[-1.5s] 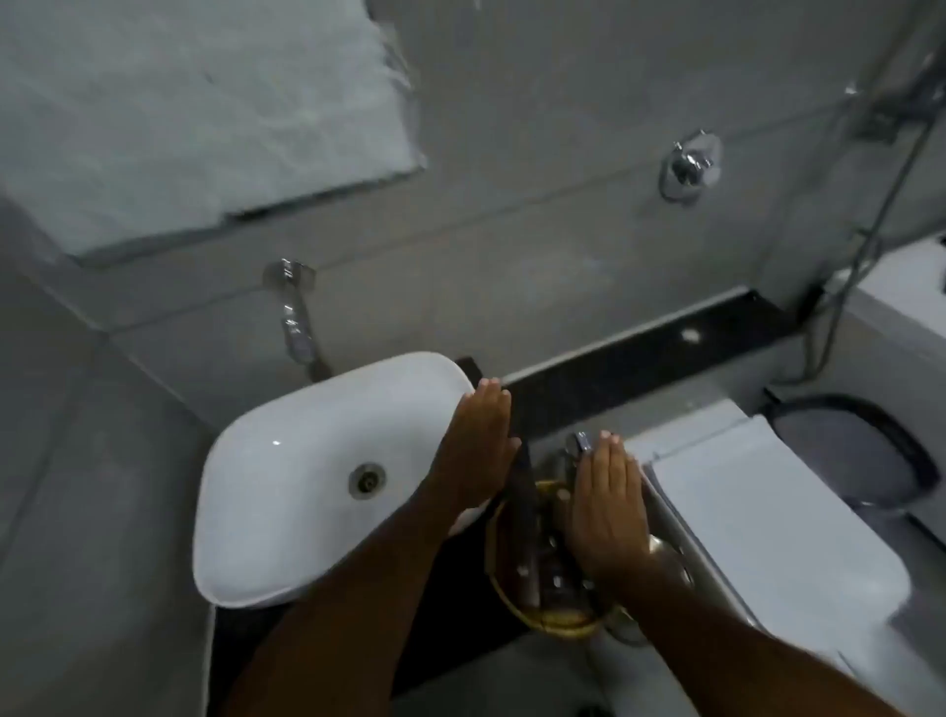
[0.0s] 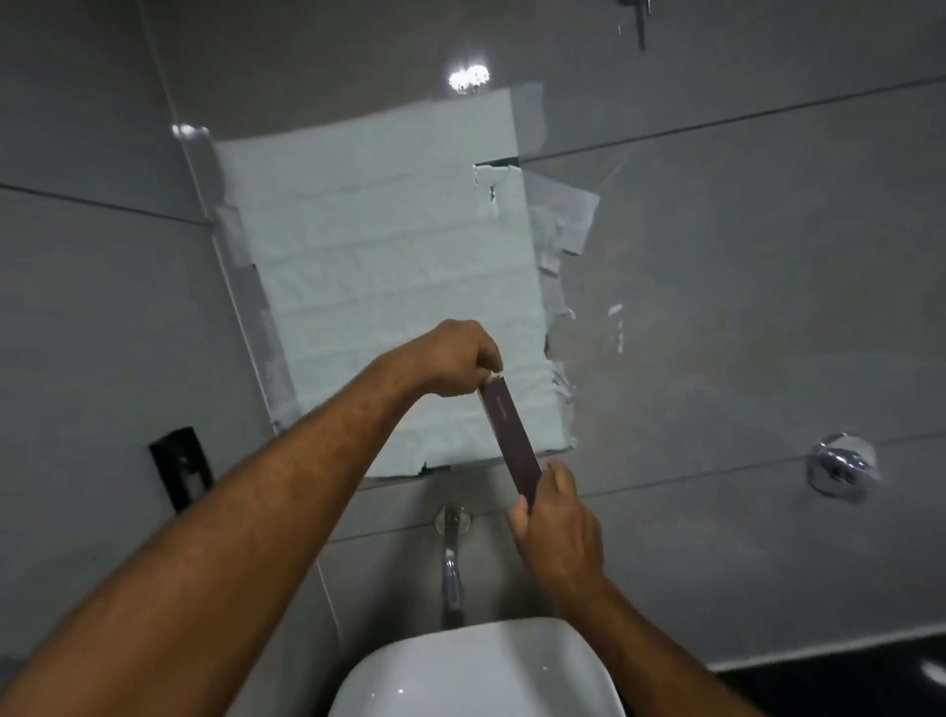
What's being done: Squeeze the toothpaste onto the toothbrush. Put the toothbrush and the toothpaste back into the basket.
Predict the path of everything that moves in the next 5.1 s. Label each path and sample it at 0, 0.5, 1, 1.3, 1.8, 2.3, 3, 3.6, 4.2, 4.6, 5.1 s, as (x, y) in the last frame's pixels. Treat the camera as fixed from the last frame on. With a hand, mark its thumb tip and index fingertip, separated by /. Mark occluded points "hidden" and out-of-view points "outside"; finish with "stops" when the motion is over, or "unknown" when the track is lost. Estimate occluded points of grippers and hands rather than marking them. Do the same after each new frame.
long dark brown cardboard box: (513, 441) (458, 424) (435, 403) (478, 360) (507, 389) (464, 405) outside outside outside outside hidden
white toothbrush: hidden hidden hidden (441, 460) (384, 424) (387, 419) outside outside outside outside outside
small blue and white toothpaste tube: hidden hidden (445, 495) (427, 474) (401, 452) (404, 435) outside outside outside outside outside
left hand: (483, 373)/(498, 370) (414, 432)/(420, 433) (436, 468)/(464, 466) (414, 461)/(447, 469) (397, 453)/(415, 450) (398, 439)/(417, 453) outside outside outside outside outside
right hand: (516, 499)/(539, 481) (516, 420)/(506, 409) (468, 366)/(455, 356) (530, 325)/(499, 314) (522, 435)/(521, 413) (476, 451)/(480, 428) outside outside outside outside outside

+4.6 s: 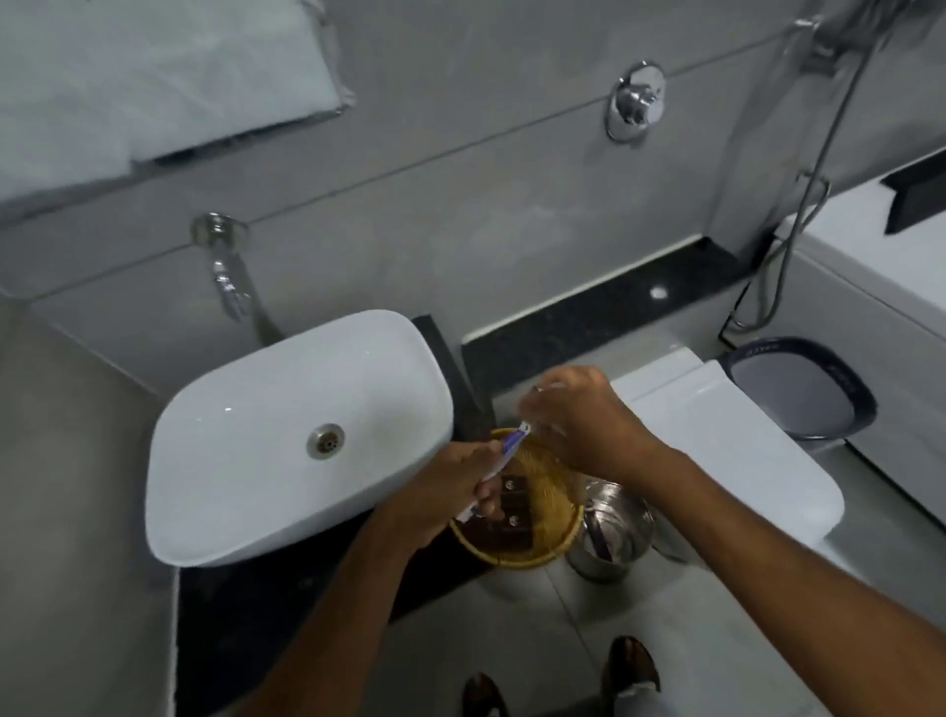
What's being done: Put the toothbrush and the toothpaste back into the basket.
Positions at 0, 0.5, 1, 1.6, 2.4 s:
white toothbrush: (555, 482) (528, 455) (529, 469) stops
small blue and white toothpaste tube: (506, 451) (407, 494) (446, 485) (505, 509) (548, 474)
left hand: (505, 441)/(513, 477) (398, 503)/(421, 517) (439, 489)/(455, 508) (500, 509)/(491, 537) (486, 543)/(467, 482)
right hand: (532, 425)/(522, 419) (544, 497)/(538, 499) (528, 491)/(530, 500) (518, 484)/(510, 472) (537, 505)/(567, 489)

